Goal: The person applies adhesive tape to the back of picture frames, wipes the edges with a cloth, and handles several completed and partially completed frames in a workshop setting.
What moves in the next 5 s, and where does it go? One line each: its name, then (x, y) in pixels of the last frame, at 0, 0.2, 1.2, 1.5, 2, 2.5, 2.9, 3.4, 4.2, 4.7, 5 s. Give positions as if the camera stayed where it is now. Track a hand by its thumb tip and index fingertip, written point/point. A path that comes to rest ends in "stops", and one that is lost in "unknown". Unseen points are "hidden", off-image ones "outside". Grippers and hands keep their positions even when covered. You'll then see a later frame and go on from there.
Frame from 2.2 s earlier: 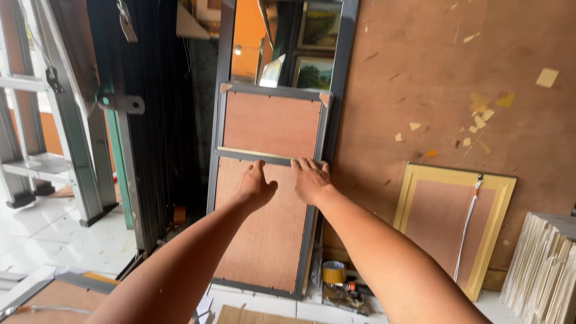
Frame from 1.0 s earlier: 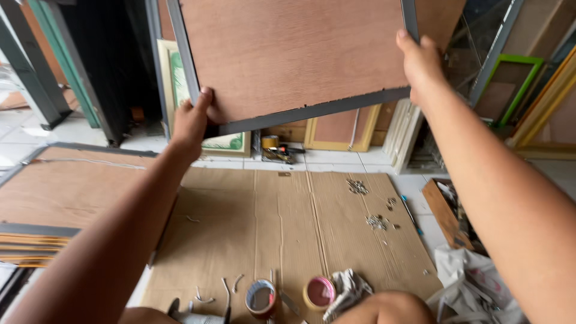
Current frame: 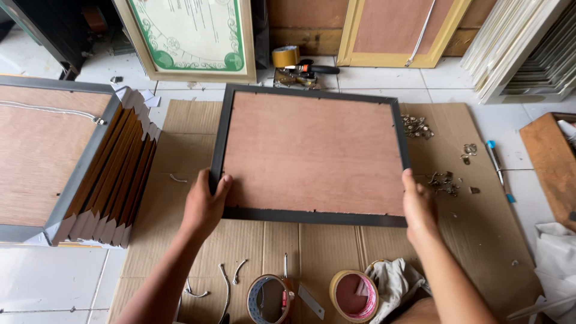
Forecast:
dark gray picture frame with plywood back: (312, 155) (306, 179) (305, 187) stops
tan tape roll with pink core: (354, 295) (354, 295) (351, 295) (318, 271) (301, 248) (300, 240) (296, 239) (271, 218) (295, 237) (298, 241) (297, 243)
left hand: (229, 176)/(217, 176) (225, 200)/(213, 199) (313, 274)/(322, 248) (317, 317)/(313, 296) (314, 278)/(298, 262) (307, 272)/(306, 244) (306, 276)/(300, 251) (286, 238)/(275, 223) (306, 271)/(288, 258) (307, 277)/(289, 263) (305, 277)/(290, 263)
right hand: (405, 170)/(402, 193) (390, 186)/(402, 202) (351, 291)/(342, 273) (331, 245)/(327, 246) (307, 262)/(308, 227) (309, 257)/(310, 226) (304, 257)/(306, 225) (300, 281)/(276, 273) (301, 260)/(311, 221) (301, 268)/(308, 223) (300, 268)/(310, 222)

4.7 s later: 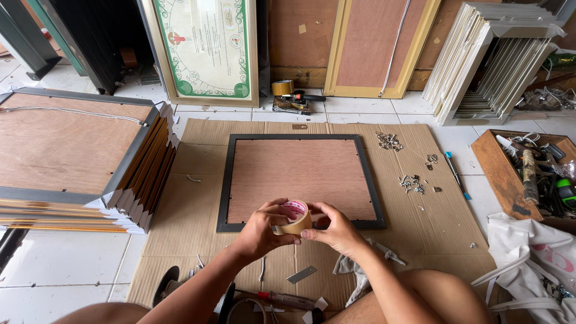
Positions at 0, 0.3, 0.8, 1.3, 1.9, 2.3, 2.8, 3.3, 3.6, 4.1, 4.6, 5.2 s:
tan tape roll with pink core: (294, 217) (294, 218) (291, 217) (293, 221) (293, 219) (293, 223) (244, 212) (227, 209) (241, 189) (210, 206) (201, 218) (209, 226)
left hand: (302, 244)/(287, 233) (300, 245)/(288, 234) (296, 242)/(287, 234) (297, 246)/(288, 237) (298, 245)/(288, 236) (297, 248)/(289, 239) (250, 228)/(257, 203) (242, 230)/(234, 205) (248, 200)/(232, 187) (232, 224)/(223, 204) (224, 216)/(210, 211) (236, 220)/(224, 214)
right hand: (296, 235)/(302, 204) (296, 235)/(303, 203) (296, 233)/(306, 202) (296, 238)/(300, 209) (295, 237)/(302, 206) (295, 236)/(300, 211) (339, 203)/(343, 205) (377, 196)/(367, 205) (310, 206)/(282, 224) (335, 192)/(350, 183) (374, 207)/(378, 204) (386, 206)/(387, 201)

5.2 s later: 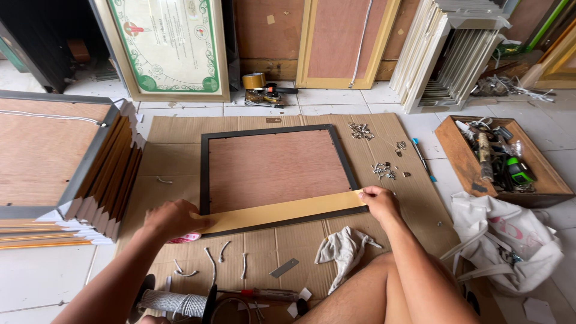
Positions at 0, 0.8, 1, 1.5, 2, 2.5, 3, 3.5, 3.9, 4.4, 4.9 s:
off-white wiping cloth: (343, 251) (343, 251) (343, 251) (343, 251) (343, 251) (343, 251) (343, 251) (345, 255) (305, 226) (336, 220) (354, 222)
left hand: (212, 222)/(200, 216) (212, 228)/(199, 219) (212, 229)/(199, 221) (214, 228)/(198, 217) (215, 230)/(198, 217) (215, 231)/(201, 218) (214, 232)/(199, 219) stops
right hand: (361, 195)/(361, 191) (362, 202)/(368, 184) (360, 202)/(366, 185) (361, 204)/(364, 187) (360, 204)/(362, 188) (361, 198)/(366, 196) (360, 201)/(360, 192) (342, 241)/(336, 241) (302, 218)/(299, 225) (346, 231)/(344, 207) (368, 222)/(363, 202)

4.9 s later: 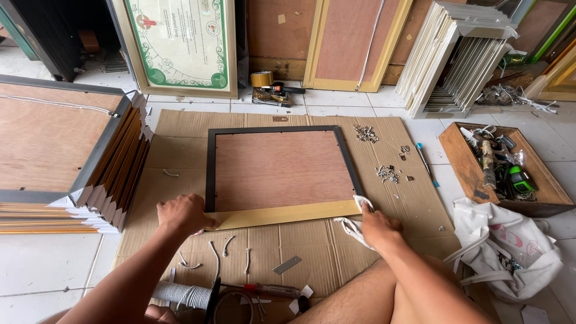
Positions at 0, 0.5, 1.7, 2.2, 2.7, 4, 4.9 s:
off-white wiping cloth: (356, 221) (277, 234) (235, 246) (203, 266) (203, 266) (353, 220) (334, 236)
flat metal cutter blade: (287, 265) (287, 265) hidden (221, 226) (215, 226) (289, 263) (273, 236)
left hand: (216, 225)/(205, 214) (206, 221)/(204, 212) (211, 214)/(205, 212) (206, 217)/(199, 215) (204, 216)/(199, 212) (210, 218)/(210, 209) (203, 236)/(205, 213)
right hand: (370, 221)/(365, 202) (321, 217)/(321, 207) (250, 243)/(242, 221) (227, 242)/(215, 234) (222, 242)/(210, 235) (357, 218)/(369, 205) (267, 246)/(278, 245)

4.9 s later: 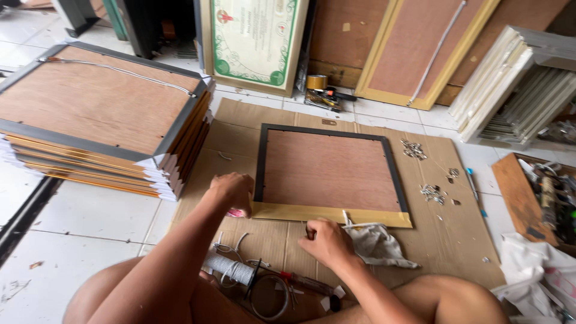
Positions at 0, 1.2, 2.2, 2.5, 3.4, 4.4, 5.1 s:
dark gray picture frame with plywood back: (329, 172) (329, 172) (329, 172) (329, 172) (329, 172) (332, 174) (359, 111)
flat metal cutter blade: (310, 232) (258, 202) (258, 219) (258, 221) (258, 235) stops
left hand: (247, 219)/(250, 198) (245, 217)/(253, 197) (244, 217)/(250, 198) (243, 217)/(250, 199) (254, 209)/(237, 194) (271, 189)/(250, 175) (310, 76)/(268, 97)
right hand: (304, 240)/(316, 241) (255, 207)/(255, 203) (258, 217)/(257, 213) (259, 220)/(257, 215) (253, 195)/(263, 214) (378, 195)/(387, 184) (408, 154)/(444, 144)

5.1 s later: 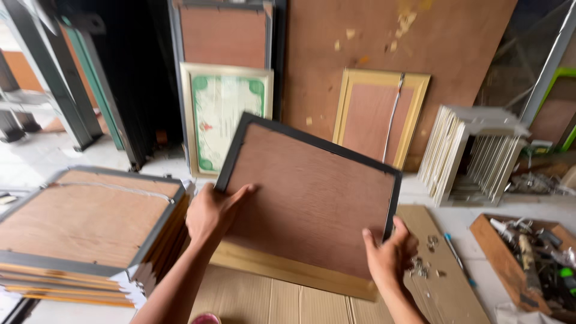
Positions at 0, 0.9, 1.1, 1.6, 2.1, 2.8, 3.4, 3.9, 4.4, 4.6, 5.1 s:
dark gray picture frame with plywood back: (304, 205) (309, 240) (311, 258) (308, 254) (308, 259) stops
tan tape roll with pink core: (206, 319) (206, 319) (208, 323) outside outside (263, 309) (219, 299) (219, 301) stops
left hand: (254, 185)/(225, 202) (239, 257)/(222, 266) (250, 274)/(233, 284) (258, 278)/(230, 288) outside outside/(264, 301) (239, 297)/(222, 290) (240, 300)/(230, 287) stops
right hand: (366, 233)/(396, 219) (378, 235)/(384, 241) (371, 260)/(373, 264) (368, 254)/(382, 255) (308, 292)/(312, 277) (332, 289)/(332, 289) (392, 289)/(397, 280) (392, 294)/(392, 292) (392, 297)/(393, 294) (391, 298)/(393, 295) (392, 297)/(406, 288)

